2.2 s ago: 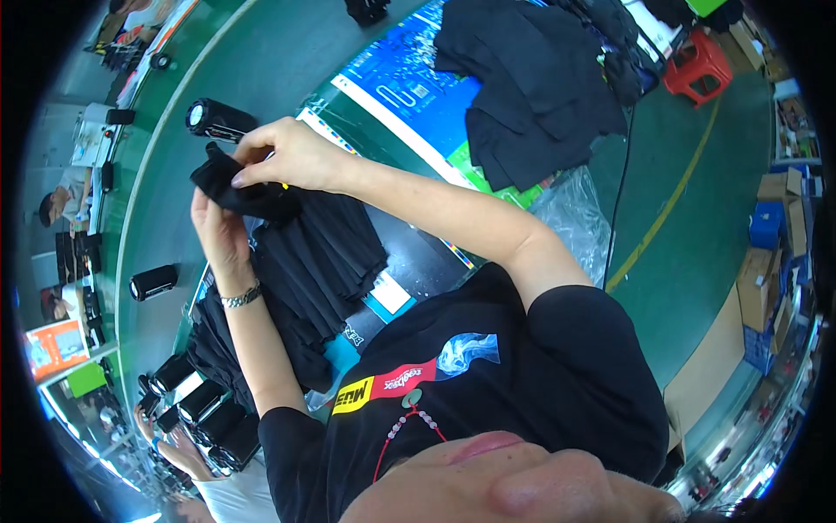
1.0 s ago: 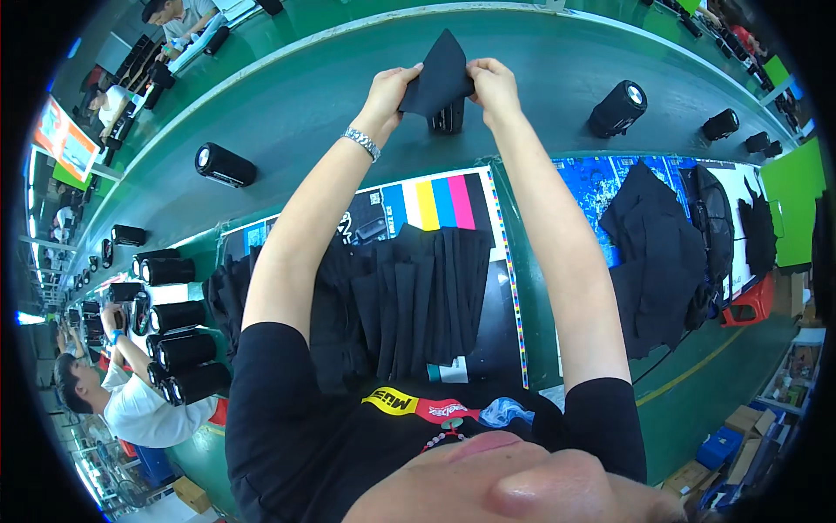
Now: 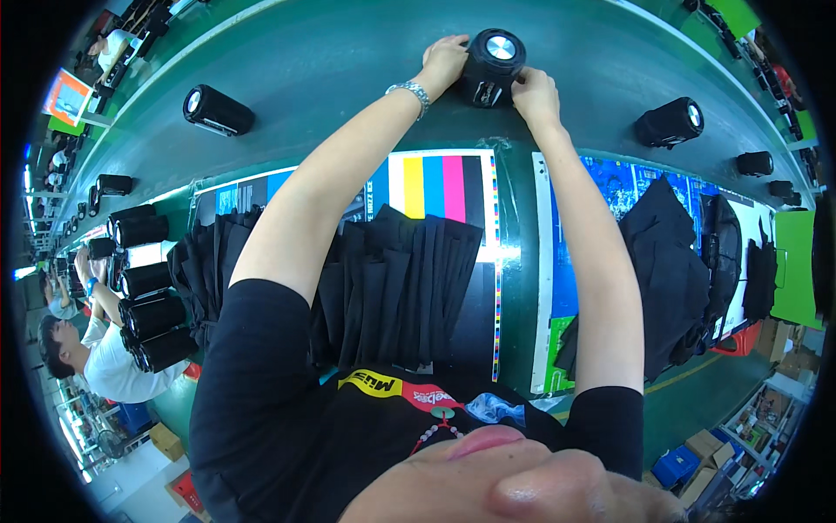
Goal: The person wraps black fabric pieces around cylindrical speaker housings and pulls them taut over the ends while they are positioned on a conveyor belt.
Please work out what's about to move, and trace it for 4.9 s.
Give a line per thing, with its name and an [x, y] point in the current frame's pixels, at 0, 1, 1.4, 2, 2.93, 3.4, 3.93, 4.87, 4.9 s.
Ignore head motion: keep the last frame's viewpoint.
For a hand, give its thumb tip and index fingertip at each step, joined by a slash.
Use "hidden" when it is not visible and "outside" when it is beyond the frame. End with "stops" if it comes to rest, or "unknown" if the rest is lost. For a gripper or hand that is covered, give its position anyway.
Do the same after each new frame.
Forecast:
black cylindrical speaker: [492, 68] [526, 71] [517, 82] [551, 94] [576, 99] [582, 114] [545, 114] [655, 189] [655, 189]
black fabric sleeve: [492, 75] [529, 79] [520, 89] [577, 81] [575, 109] [584, 121] [543, 121] [650, 189] [650, 189]
left hand: [481, 57]/[487, 55] [440, 40]/[443, 39] [498, 45]/[485, 47] [523, 55]/[508, 48] [515, 26]/[557, 62] [545, 62]/[552, 69] [554, 64]/[535, 65] [417, 229]/[426, 217] [423, 228]/[429, 215]
right hand: [521, 81]/[522, 84] [483, 61]/[503, 43] [471, 101]/[508, 64] [499, 69]/[511, 62] [581, 77]/[549, 67] [580, 89]/[535, 77] [576, 85]/[552, 84] [523, 219]/[522, 224] [533, 215]/[530, 218]

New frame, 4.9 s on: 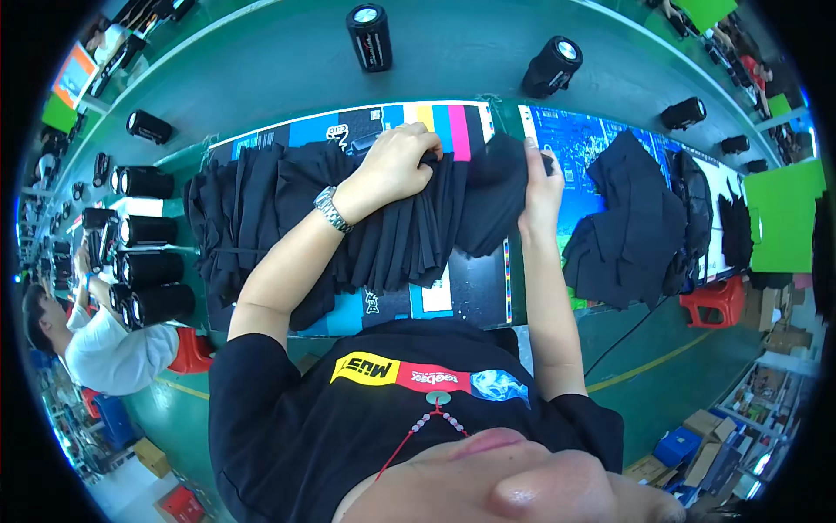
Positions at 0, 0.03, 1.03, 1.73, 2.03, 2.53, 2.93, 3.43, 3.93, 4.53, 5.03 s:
black cylindrical speaker: [370, 38] [370, 38] [370, 38] [370, 38] [370, 38] [370, 38] [370, 38] [370, 38] [493, 27] [483, 4] outside
black fabric sleeve: hidden hidden hidden [459, 94] [482, 102] [448, 22] [475, 24] [485, 36] [491, 54] [474, 26] [469, 15]
bunch of black fabric sleeves: [492, 194] [496, 195] [492, 160] [481, 157] [534, 145] [488, 69] [507, 71] [526, 81] [526, 104] [504, 108] [507, 92]
left hand: [425, 160]/[433, 149] [431, 158]/[436, 146] [474, 131]/[470, 121] [456, 59]/[464, 50] [453, 62]/[465, 62] [421, 17]/[414, 16] [444, 19]/[443, 24] [475, 22]/[482, 25] [471, 44]/[461, 42] outside outside
right hand: [515, 145]/[514, 153] [523, 142]/[520, 148] [497, 120]/[502, 102] [469, 100]/[461, 102] [528, 77]/[515, 74] [477, 7]/outside [480, 17]/[473, 22] [499, 29]/[497, 36] [504, 56]/[504, 53] [501, 39]/[492, 55] [497, 19]/[501, 37]

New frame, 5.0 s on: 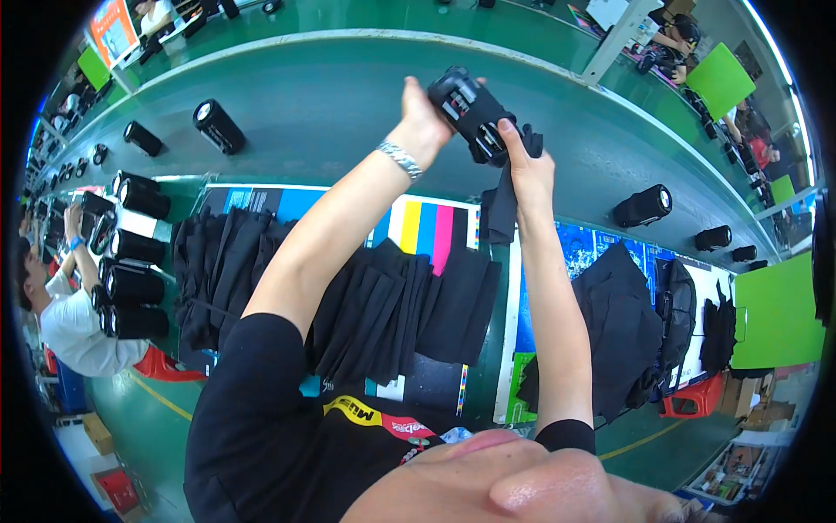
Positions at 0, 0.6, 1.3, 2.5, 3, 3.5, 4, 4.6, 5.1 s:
black cylindrical speaker: [473, 115] [520, 140] [584, 187] stops
black fabric sleeve: [477, 115] [513, 147] [544, 145] [586, 187] stops
black fabric sleeve: hidden hidden hidden hidden [422, 228] [300, 194] [273, 196] [289, 180] [335, 114]
bunch of black fabric sleeves: [500, 203] [510, 209] [576, 220] [579, 201] [448, 206] [412, 236] [337, 239] [351, 228] [386, 154]
left hand: [405, 76]/[463, 78] [519, 115]/[515, 116] [535, 120]/[534, 112] [524, 123]/[522, 131] [446, 187]/[443, 188] [272, 166]/[283, 160] [257, 189]/[267, 161] [246, 151]/[274, 153] [305, 104]/[313, 105]
right hand: [505, 123]/[507, 140] [499, 148]/[537, 125] [548, 183]/[549, 168] [614, 159]/[605, 170] [457, 143]/[448, 130] [404, 157]/[401, 152] [302, 179]/[296, 176] [315, 166]/[311, 170] [363, 84]/[367, 85]

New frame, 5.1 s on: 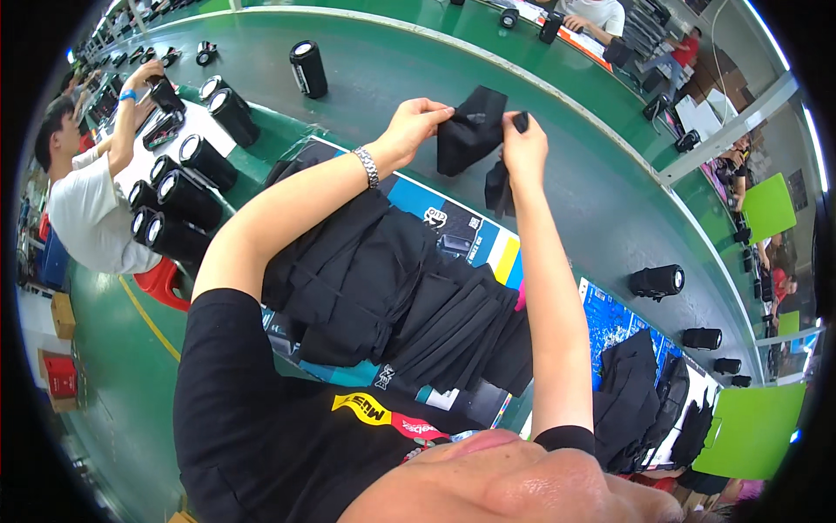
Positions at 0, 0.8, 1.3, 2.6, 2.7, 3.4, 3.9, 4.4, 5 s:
black cylindrical speaker: [455, 157] [455, 157] [467, 139] [564, 169] [556, 162] [580, 171] [592, 186] [599, 194] [605, 205]
black fabric sleeve: [469, 131] [487, 143] [462, 146] [548, 164] [545, 157] [562, 176] [582, 178] [592, 188] [609, 194]
bunch of black fabric sleeves: [499, 186] [514, 191] [493, 192] [527, 242] [535, 235] [556, 219] [558, 231] [562, 235] [576, 246]
left hand: [448, 109]/[450, 112] [500, 109]/[501, 123] [459, 131]/[460, 134] [488, 112]/[543, 123] [484, 115]/[525, 126] [568, 143]/[557, 150] [578, 140]/[576, 138] [604, 154]/[604, 142] [606, 177]/[602, 167]
right hand: [504, 116]/[504, 117] [502, 136]/[502, 146] [490, 151]/[491, 158] [561, 171]/[551, 182] [564, 167]/[563, 179] [549, 165]/[580, 152] [563, 170]/[581, 171] [566, 172]/[575, 176] [581, 186]/[588, 186]

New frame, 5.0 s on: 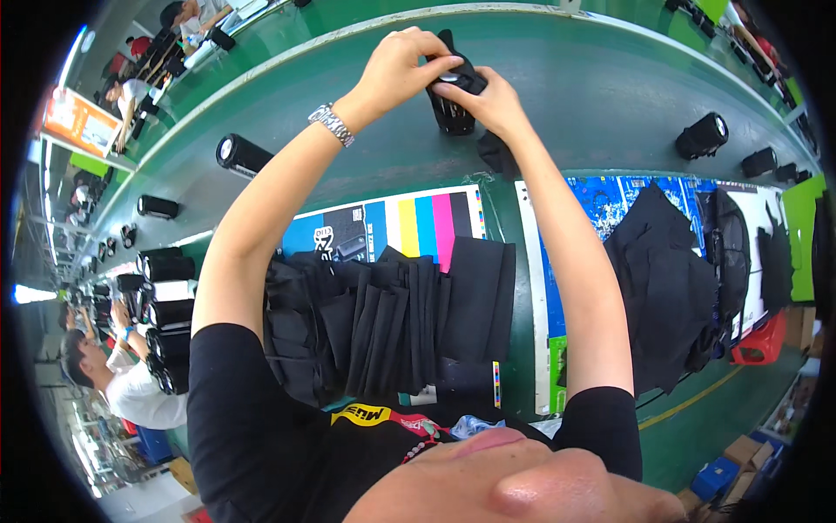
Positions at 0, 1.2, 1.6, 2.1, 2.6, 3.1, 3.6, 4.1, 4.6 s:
black cylindrical speaker: [453, 99] [492, 90] [504, 91] [530, 120] stops
black fabric sleeve: [458, 81] [493, 96] [506, 99] [529, 124] stops
black fabric sleeve: hidden hidden hidden hidden [373, 203] [340, 199] [348, 193] [371, 222] [363, 185]
bunch of black fabric sleeves: [496, 153] hidden hidden [604, 133] [389, 158] [383, 185] [389, 248] [428, 182] [403, 153]
left hand: [456, 61]/[447, 55] [459, 45]/[506, 64] [477, 60]/[515, 73] [468, 47]/[480, 60] [350, 170]/[371, 172] [291, 184]/[313, 167] [314, 180]/[325, 170] [312, 219]/[335, 203] [316, 176]/[337, 165]
right hand: [443, 91]/[469, 80] [532, 52]/[510, 64] [543, 62]/[524, 70] [640, 62]/[622, 78] [359, 170]/[352, 141] [360, 167]/[356, 161] [357, 180]/[355, 167] [402, 173]/[392, 164] [371, 141]/[370, 132]

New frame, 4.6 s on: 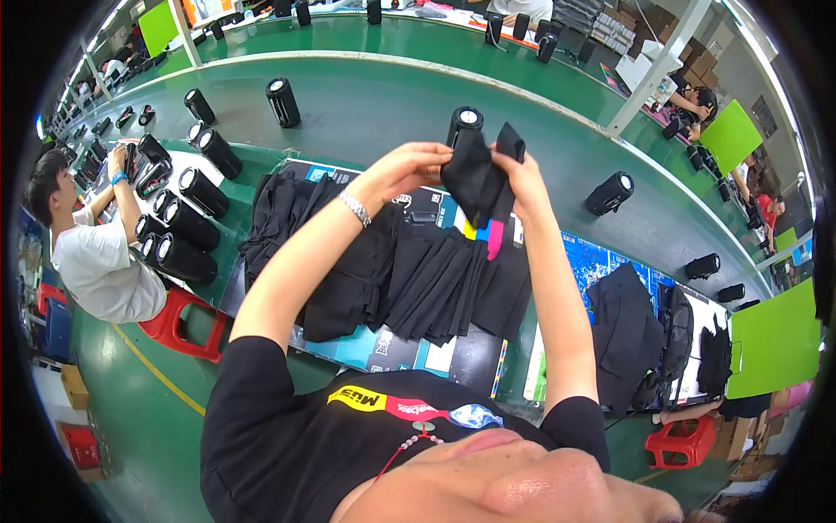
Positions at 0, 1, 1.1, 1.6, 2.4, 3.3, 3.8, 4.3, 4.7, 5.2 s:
black cylindrical speaker: [464, 127] [464, 127] [464, 127] [504, 144] [537, 138] [542, 162] [546, 171] [546, 172] [557, 176] [561, 187]
black fabric sleeve: [470, 177] [490, 140] [483, 139] [492, 158] [515, 147] [532, 156] [534, 167] [546, 161] [562, 167] [554, 195]
bunch of black fabric sleeves: [507, 170] [511, 174] [505, 174] [509, 174] [514, 202] hidden hidden hidden [582, 199] [591, 172]
left hand: [446, 153]/[459, 155] [470, 121]/[467, 132] [477, 107]/[479, 124] [483, 137]/[482, 142] [481, 106]/[522, 117] [505, 118]/[509, 122] [540, 147]/[526, 150] [548, 153]/[535, 144] [561, 155]/[556, 151] [549, 142]/[571, 164]
right hand: [493, 152]/[491, 147] [498, 140]/[501, 147] [499, 141]/[504, 149] [511, 164]/[514, 165] [515, 157]/[523, 155] [521, 158]/[543, 147] [530, 162]/[534, 161] [534, 156]/[540, 162] [573, 192]/[574, 183] [582, 164]/[571, 168]

